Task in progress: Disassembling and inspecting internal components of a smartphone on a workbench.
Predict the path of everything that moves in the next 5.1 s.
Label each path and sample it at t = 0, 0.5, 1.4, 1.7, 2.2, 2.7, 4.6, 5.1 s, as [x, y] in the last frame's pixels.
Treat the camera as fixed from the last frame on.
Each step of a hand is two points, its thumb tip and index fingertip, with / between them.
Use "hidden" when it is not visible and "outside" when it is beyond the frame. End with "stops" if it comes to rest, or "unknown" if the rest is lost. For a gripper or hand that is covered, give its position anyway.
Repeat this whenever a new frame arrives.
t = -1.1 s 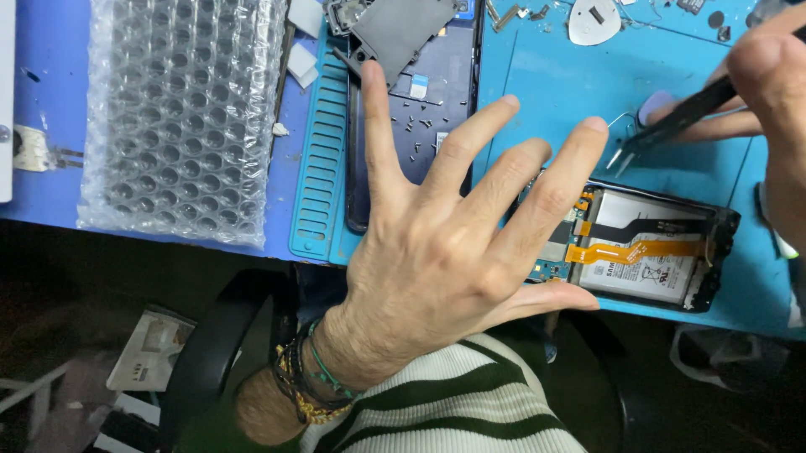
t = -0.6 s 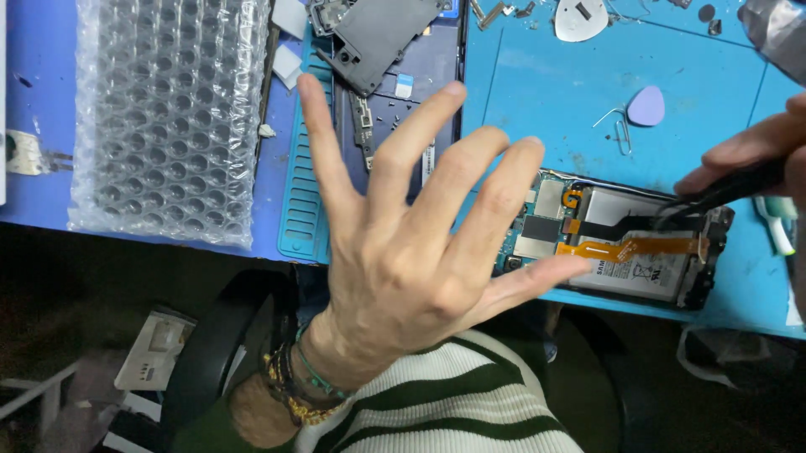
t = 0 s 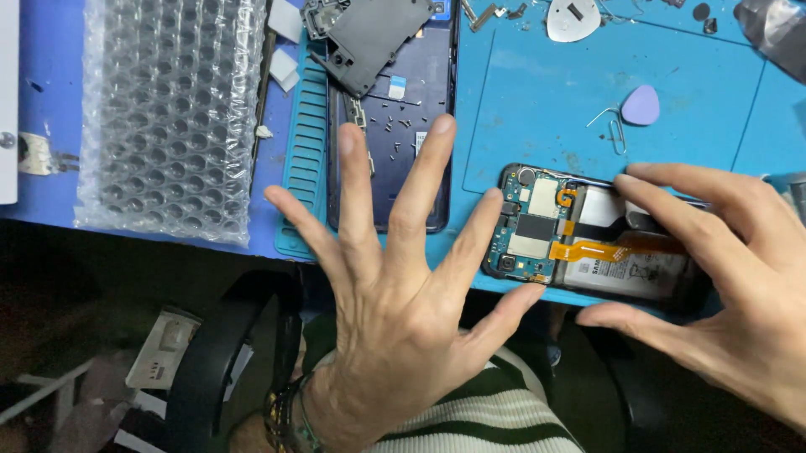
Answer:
black tweezers: hidden hidden hidden hidden [748, 291] [644, 316] hidden hidden
green phone motherboard: [531, 226] [535, 231] [556, 253] [567, 265] [567, 264] [567, 262] [428, 114] [428, 114]
orange flex cable: [617, 250] [617, 250] [617, 250] [617, 250] [633, 248] [631, 246] [651, 243] [651, 243]
left hand: [543, 278]/[501, 203] [542, 291]/[511, 214] [568, 318]/[548, 225] [576, 325]/[594, 209] [573, 315]/[598, 212] [575, 324]/[585, 206] [445, 168]/[418, 70] [532, 293]/[574, 182]
right hand: [592, 324]/[629, 181] [585, 319]/[616, 188] [581, 318]/[609, 192] [588, 315]/[613, 193] [650, 273]/[679, 224] [591, 279]/[602, 256] unknown

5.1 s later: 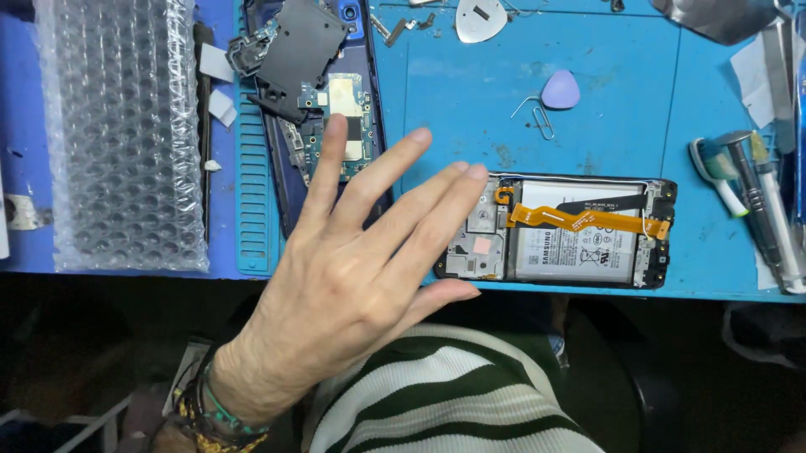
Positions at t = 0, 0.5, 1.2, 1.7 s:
left hand: [471, 285]/[478, 175] [491, 291]/[476, 166] [479, 283]/[488, 155] [407, 365]/[399, 407]

